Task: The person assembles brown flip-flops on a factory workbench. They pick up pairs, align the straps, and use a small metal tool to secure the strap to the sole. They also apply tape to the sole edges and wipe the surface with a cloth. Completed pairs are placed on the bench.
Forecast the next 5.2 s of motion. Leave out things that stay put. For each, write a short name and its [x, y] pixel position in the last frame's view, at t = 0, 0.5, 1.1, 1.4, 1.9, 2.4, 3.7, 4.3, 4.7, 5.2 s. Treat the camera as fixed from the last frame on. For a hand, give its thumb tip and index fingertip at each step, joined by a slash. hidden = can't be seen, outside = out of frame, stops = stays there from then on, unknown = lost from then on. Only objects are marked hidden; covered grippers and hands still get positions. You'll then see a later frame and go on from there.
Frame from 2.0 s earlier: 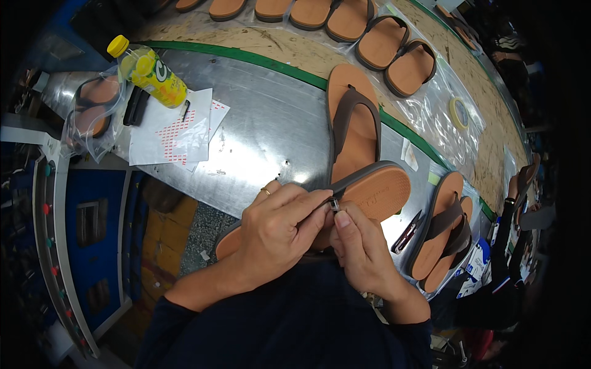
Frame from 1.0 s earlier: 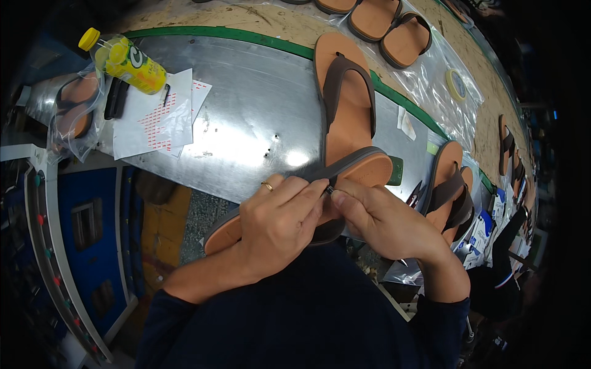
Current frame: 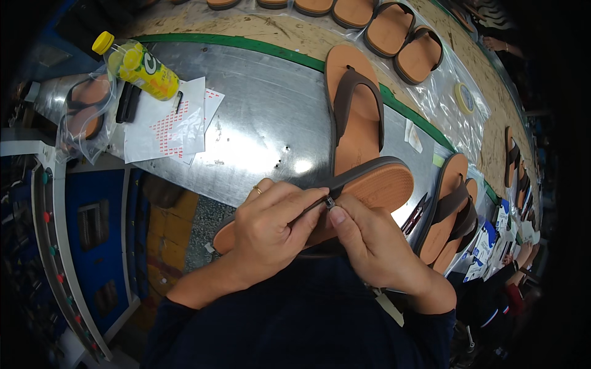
brown flip-flop (left foot): [316, 212] [315, 214] [307, 223] [316, 219] [327, 210] [283, 125] [276, 127] [297, 100] [303, 100] [290, 128]
brown flip-flop (right foot): [356, 113] [356, 113] [356, 113] [356, 113] [356, 113] [356, 113] [352, 120] [376, 119] [364, 134] [346, 141]
thin pen-like metal tool: [331, 203] [332, 205] [331, 212] [325, 205] [427, 177] hidden [413, 174] stops
left hand: [317, 207]/[322, 188] [317, 208]/[323, 191] [320, 220]/[327, 204] [314, 211]/[317, 194] [319, 201]/[321, 186] [274, 83]/[275, 70] [250, 143]/[247, 132] [277, 141]/[270, 112] [294, 152]/[285, 119] [268, 160]/[259, 140]
right hand: [331, 214]/[337, 224] [333, 217]/[340, 224] [337, 220]/[345, 226] [335, 210]/[338, 224] [412, 188]/[406, 163] [393, 172]/[385, 171] [369, 141]/[377, 124] [374, 164]/[398, 137] [377, 166]/[392, 143] [388, 176]/[391, 164]

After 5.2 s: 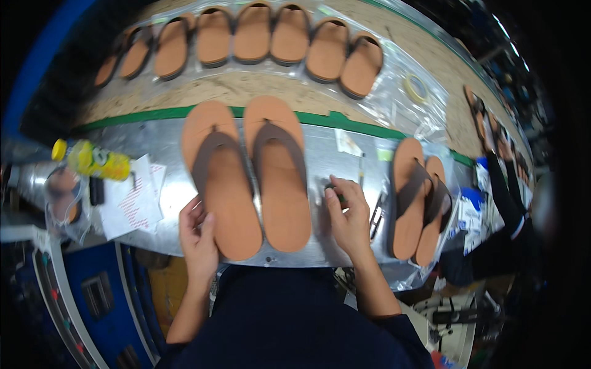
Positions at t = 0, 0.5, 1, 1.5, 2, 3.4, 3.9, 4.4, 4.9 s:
brown flip-flop (left foot): [222, 180] [210, 185] stops
brown flip-flop (right foot): [278, 173] [279, 174] [340, 144] [336, 167] [324, 183] [269, 313] [271, 330] stops
thin pen-like metal tool: [361, 181] [366, 171] [417, 177] [361, 179] [345, 186] [326, 250] [305, 283] stops
left hand: [211, 213]/[201, 197] [292, 180]/[312, 171] [327, 122]/[320, 111] [331, 159]/[338, 135] [328, 174]/[338, 153] [296, 278]/[303, 275] [297, 296]/[304, 292] stops
right hand: [329, 194]/[332, 180] [364, 175]/[371, 165] [428, 194]/[401, 178] [363, 204]/[358, 179] [349, 208]/[345, 180] [329, 255]/[333, 241] [305, 284]/[315, 277] stops

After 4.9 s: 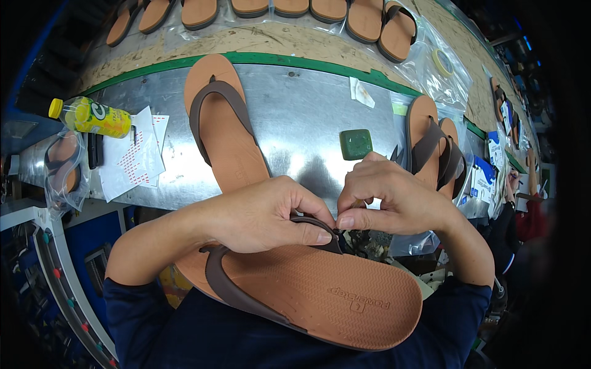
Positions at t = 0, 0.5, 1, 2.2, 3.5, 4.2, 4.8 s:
brown flip-flop (left foot): [224, 131] [224, 131] [224, 131] [224, 131] [229, 125] [283, 76] [267, 71]
brown flip-flop (right foot): [297, 291] [298, 293] [302, 301] [303, 296] [370, 67] [332, 91] [357, 86]
thin pen-like metal tool: [337, 229] [336, 232] hidden hidden hidden [380, 143] [380, 143]
left hand: [328, 240]/[332, 239] [326, 241]/[329, 236] [322, 247]/[325, 238] [321, 246]/[323, 235] [230, 142]/[185, 107] [280, 120]/[301, 112] [246, 129]/[239, 100]
right hand: [340, 232]/[348, 219] [338, 237]/[353, 219] [329, 245]/[350, 225] [333, 244]/[344, 222] [376, 110]/[353, 100] [322, 119]/[297, 97] [358, 122]/[353, 97]

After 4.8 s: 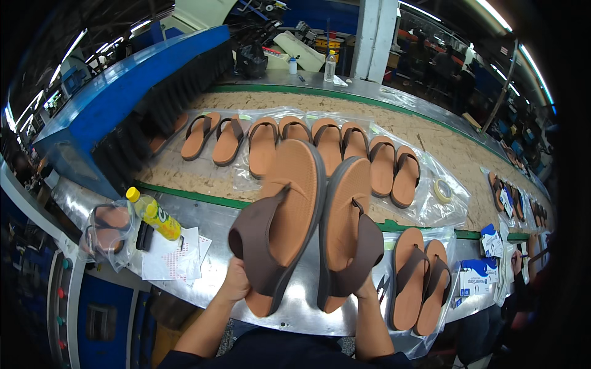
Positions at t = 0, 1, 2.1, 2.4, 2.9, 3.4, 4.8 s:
brown flip-flop (left foot): [282, 226] [271, 231] hidden hidden [307, 226] [286, 227] [250, 217]
brown flip-flop (right foot): [347, 232] [325, 226] [331, 196] [355, 196] [396, 203] [472, 197] [472, 197]
roll of masking tape: [443, 190] [443, 190] [443, 190] [443, 190] [443, 190] [453, 186] [309, 283]
left hand: [264, 264]/[262, 243] [237, 232]/[259, 223] unknown
right hand: [344, 261]/[344, 241] [350, 223]/[338, 208] [313, 275]/[330, 238] [341, 248]/[349, 227] [412, 204]/[405, 209] [450, 192]/[453, 185] [308, 271]/[315, 224]

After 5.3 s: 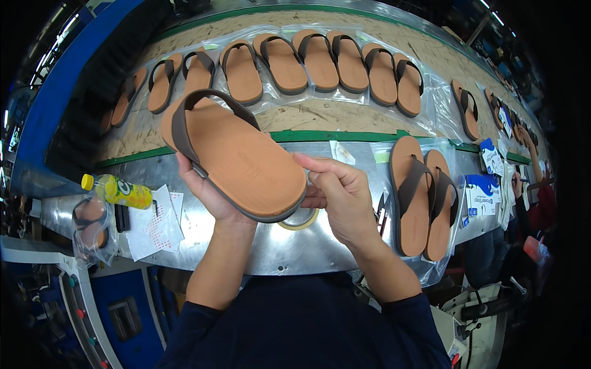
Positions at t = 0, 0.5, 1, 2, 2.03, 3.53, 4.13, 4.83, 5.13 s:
brown flip-flop (left foot): [233, 157] [231, 155] [235, 157] [458, 103] stops
roll of masking tape: [298, 216] [298, 216] [297, 211] [294, 203] [290, 199] [400, 103] stops
brown flip-flop (left foot): [380, 74] [380, 74] [380, 74] [380, 74] [380, 74] [249, 157] [238, 193] stops
brown flip-flop (right foot): [408, 84] [408, 84] [408, 84] [408, 84] [408, 84] [321, 150] [295, 192] [285, 192] [282, 192]
left hand: [181, 155]/[217, 116] [182, 153]/[222, 111] [182, 154]/[227, 107] [300, 233]/[304, 199] [297, 229]/[297, 195] [226, 160]/[232, 138] [267, 203]/[220, 173] [214, 202]/[203, 185] [213, 201]/[203, 184]
right hand: [315, 179]/[292, 156] [306, 217]/[311, 150] [314, 216]/[317, 162] [443, 90]/[448, 93] [434, 87]/[439, 90] [345, 151]/[349, 126] [324, 195]/[328, 176] [271, 197]/[287, 148] [273, 202]/[290, 155]

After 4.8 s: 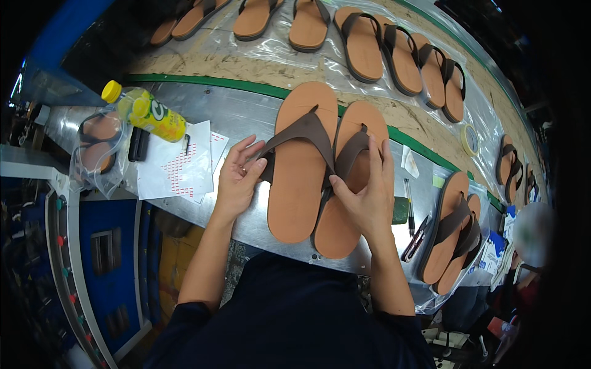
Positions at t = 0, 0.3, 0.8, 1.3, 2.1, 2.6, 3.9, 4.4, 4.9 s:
brown flip-flop (left foot): [301, 162] [301, 162] [299, 162] [300, 163] [300, 163] [300, 163] [297, 162] [306, 159] [467, 142]
brown flip-flop (right foot): [351, 180] [349, 179] [350, 178] [349, 178] [352, 176] [351, 176] [351, 176] [361, 178] [486, 174]
left hand: [263, 161]/[253, 136] [263, 160]/[254, 136] [275, 171]/[257, 143] [269, 175]/[253, 150] [186, 177]/[180, 173] [191, 179]/[195, 176] [272, 193]/[263, 174] [275, 178]/[277, 165] [337, 167]/[338, 151]
right hand: [334, 179]/[372, 137] [333, 185]/[372, 145] [325, 197]/[339, 168] [308, 188]/[316, 169] [308, 187]/[317, 168] [304, 194]/[311, 175] [289, 156]/[288, 151] [315, 189]/[335, 160] [487, 156]/[491, 146]

